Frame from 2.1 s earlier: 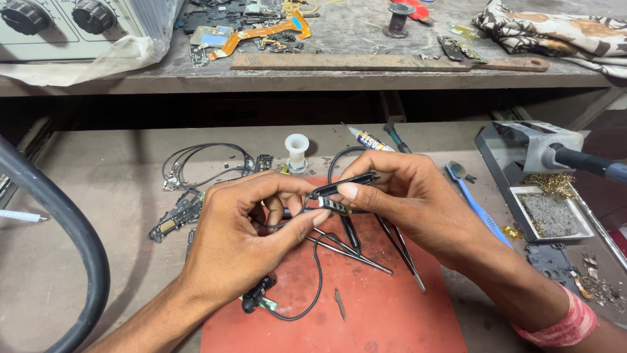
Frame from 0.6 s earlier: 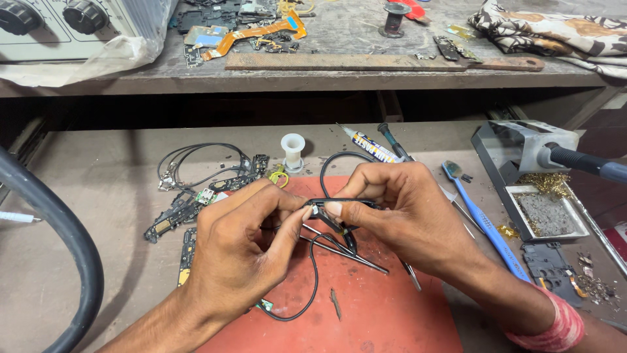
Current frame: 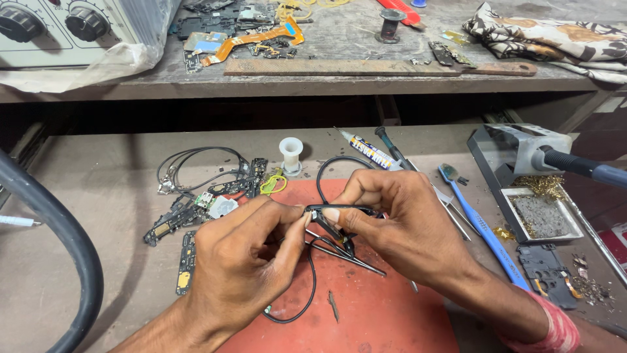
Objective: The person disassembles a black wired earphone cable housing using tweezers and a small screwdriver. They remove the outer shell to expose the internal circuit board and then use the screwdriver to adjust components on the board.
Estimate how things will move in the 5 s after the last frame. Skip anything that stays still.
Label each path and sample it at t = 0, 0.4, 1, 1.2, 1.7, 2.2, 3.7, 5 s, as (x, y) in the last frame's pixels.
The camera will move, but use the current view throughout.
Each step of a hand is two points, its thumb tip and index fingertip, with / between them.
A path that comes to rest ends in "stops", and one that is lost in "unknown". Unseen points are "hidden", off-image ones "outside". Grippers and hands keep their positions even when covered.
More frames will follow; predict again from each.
black neckband earphones: (333, 230) (332, 218) (335, 222) (335, 220) (333, 226) (331, 229) (333, 229) (326, 218)
black plastic housing shell: (341, 208) (340, 199) (340, 197) (343, 197) (333, 209) (329, 217) (344, 191) (296, 193)
left hand: (304, 221)/(300, 217) (304, 213)/(303, 196) (299, 216)/(294, 208) (301, 220)/(296, 207) (305, 226)/(297, 218) (300, 231)/(300, 222) (304, 211)/(318, 197) (298, 201)/(303, 178)
right hand: (336, 216)/(346, 227) (333, 208)/(336, 212) (338, 212)/(328, 204) (344, 211)/(329, 200) (345, 214)/(340, 206) (349, 219)/(345, 215) (333, 209)/(332, 197) (382, 256)/(398, 229)

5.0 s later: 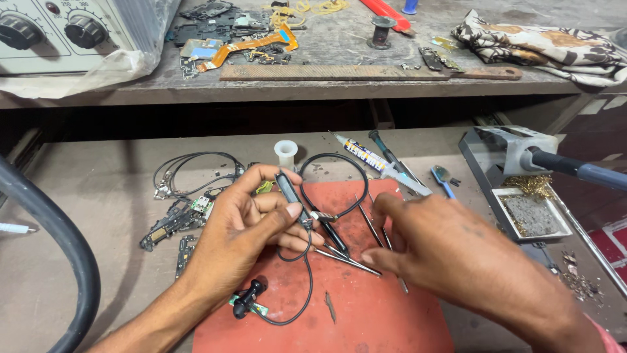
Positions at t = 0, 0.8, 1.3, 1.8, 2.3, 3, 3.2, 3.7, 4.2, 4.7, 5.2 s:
black neckband earphones: (319, 219) (321, 223) (324, 220) (322, 222) (327, 229) (327, 234) (326, 234) (319, 228) (315, 233) (312, 234) (312, 242)
black plastic housing shell: (290, 194) (298, 196) (287, 207) (288, 210) (296, 215) (300, 221) (300, 219) (301, 207) (309, 220) (321, 210) (324, 221)
black tweezers: (380, 235) (404, 210) (394, 166) (405, 209) (392, 214) (392, 220) (383, 219) (395, 214) (393, 214) (406, 199) (388, 215)
left hand: (292, 202)/(297, 181) (304, 215)/(303, 171) (298, 203)/(303, 208) (301, 214)/(308, 204) (305, 217)/(316, 204) (300, 217)/(313, 213) (299, 216)/(314, 213) (284, 191)/(306, 209) (292, 195)/(312, 232) (293, 204)/(307, 206) (308, 219)/(312, 218)
right hand: (375, 255)/(391, 228) (417, 218)/(401, 178) (416, 214)/(388, 163) (380, 174)/(360, 192) (338, 225)/(324, 221) (339, 230)/(324, 225) (333, 229)/(319, 216) (340, 224)/(328, 212) (335, 231)/(329, 216) (349, 212)/(343, 205) (341, 223)/(331, 222)

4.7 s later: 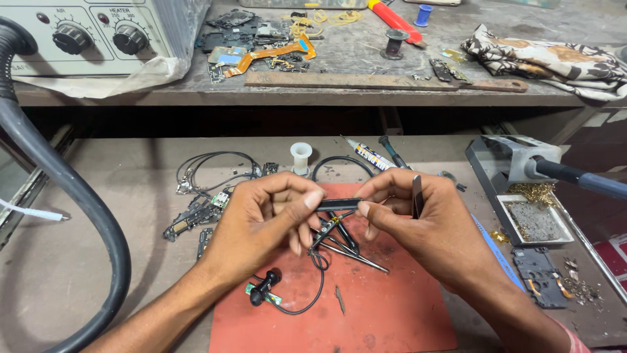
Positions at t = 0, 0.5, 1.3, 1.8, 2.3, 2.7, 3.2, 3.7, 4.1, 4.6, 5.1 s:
black neckband earphones: (328, 227) (328, 234) (326, 229) (326, 227) (327, 223) (332, 223) (338, 227) (336, 229) (336, 234) (335, 240) (332, 233)
black plastic housing shell: (338, 205) (340, 216) (337, 211) (364, 215) (366, 220) (374, 227) (374, 227) (375, 238) (379, 239) (376, 240) (365, 232)
black tweezers: (416, 198) (399, 213) (392, 217) (441, 241) (413, 249) (442, 214) (426, 226) (431, 224) (450, 224) (452, 238) (436, 236)
left hand: (313, 198)/(324, 202) (325, 214)/(327, 213) (316, 207)/(317, 204) (297, 235)/(301, 217) (332, 237)/(321, 220) (332, 237)/(323, 215) (337, 242)/(328, 225) (337, 245)/(328, 228) (337, 251)/(328, 230) (334, 261)/(329, 215) (284, 226)/(288, 193)
right hand: (363, 208)/(357, 202) (354, 219)/(345, 217) (359, 220)/(346, 218) (392, 233)/(387, 219) (377, 234)/(386, 227) (411, 191)/(384, 207) (392, 203)/(395, 220) (378, 223)/(384, 228) (392, 221)/(394, 236) (381, 230)/(380, 217) (375, 234)/(377, 208)

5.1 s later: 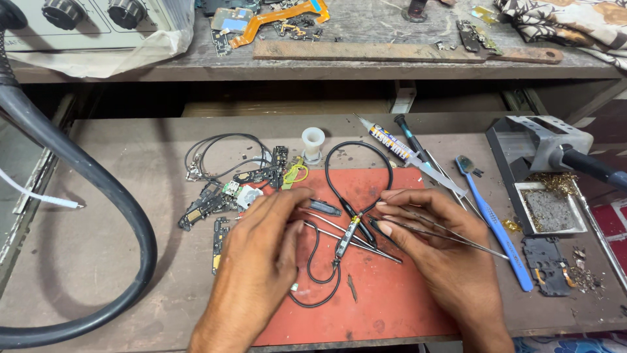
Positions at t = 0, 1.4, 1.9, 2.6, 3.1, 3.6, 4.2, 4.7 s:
black neckband earphones: (349, 233) (337, 205) (335, 198) (352, 182) (353, 120) (357, 144) (366, 219) (356, 207)
black tweezers: (451, 235) (391, 225) (400, 227) (465, 209) (528, 204) (517, 220) (377, 258) (363, 252)
left hand: (300, 223)/(305, 192) (327, 220)/(318, 179) (314, 212)/(307, 175) (287, 193)/(272, 164) (271, 205)/(276, 187) (284, 210)/(290, 193) (310, 211)/(308, 198) (335, 214)/(344, 209)
right hand: (389, 229)/(392, 202) (365, 231)/(381, 218) (382, 233)/(392, 221) (432, 221)/(445, 212) (477, 198)/(494, 185) (473, 200)/(499, 179) (363, 251)/(367, 227) (337, 258)/(346, 216)

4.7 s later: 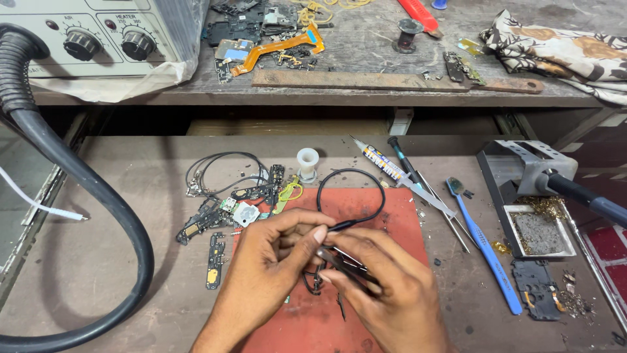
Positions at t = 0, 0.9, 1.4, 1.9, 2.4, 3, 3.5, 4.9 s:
black neckband earphones: (343, 226) (335, 236) (340, 239) (342, 235) (342, 236) (343, 236) (355, 240) (359, 252)
black tweezers: (350, 269) (429, 232) (421, 231) (424, 232) (422, 235) (420, 238) stops
left hand: (324, 232)/(333, 227) (317, 249)/(326, 233) (319, 251)/(328, 235) (319, 240)/(328, 227) (316, 238)/(326, 226) (317, 241)/(326, 226) (334, 253)/(339, 231) (345, 282)/(339, 266)
right hand: (325, 274)/(333, 234) (404, 228)/(394, 253) (391, 239)/(371, 236) (379, 242)/(369, 234) (383, 249)/(371, 240) (376, 247)/(374, 233) (369, 256)/(383, 230) (379, 244)/(367, 220)

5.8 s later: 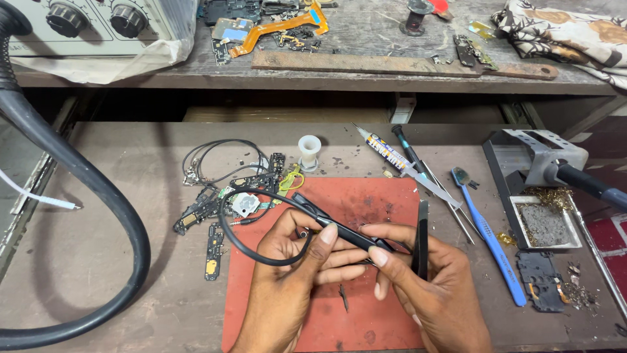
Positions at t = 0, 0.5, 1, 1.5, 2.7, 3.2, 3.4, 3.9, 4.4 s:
black tweezers: (421, 238) (434, 238) (435, 237) (436, 238) (443, 244) stops
left hand: (328, 230)/(329, 235) (327, 230)/(334, 230) (326, 230)/(334, 228) (321, 231)/(333, 233) (319, 231)/(333, 232) (328, 235)/(331, 236) (328, 235)/(328, 237) (325, 234)/(329, 237) (320, 229)/(338, 213)
right hand: (380, 256)/(370, 235) (391, 242)/(379, 224) (393, 242)/(379, 224) (392, 244)/(380, 225) (405, 243)/(383, 231) (404, 242)/(379, 231) (404, 242)/(380, 230) (402, 243)/(378, 231) (389, 248)/(378, 230)

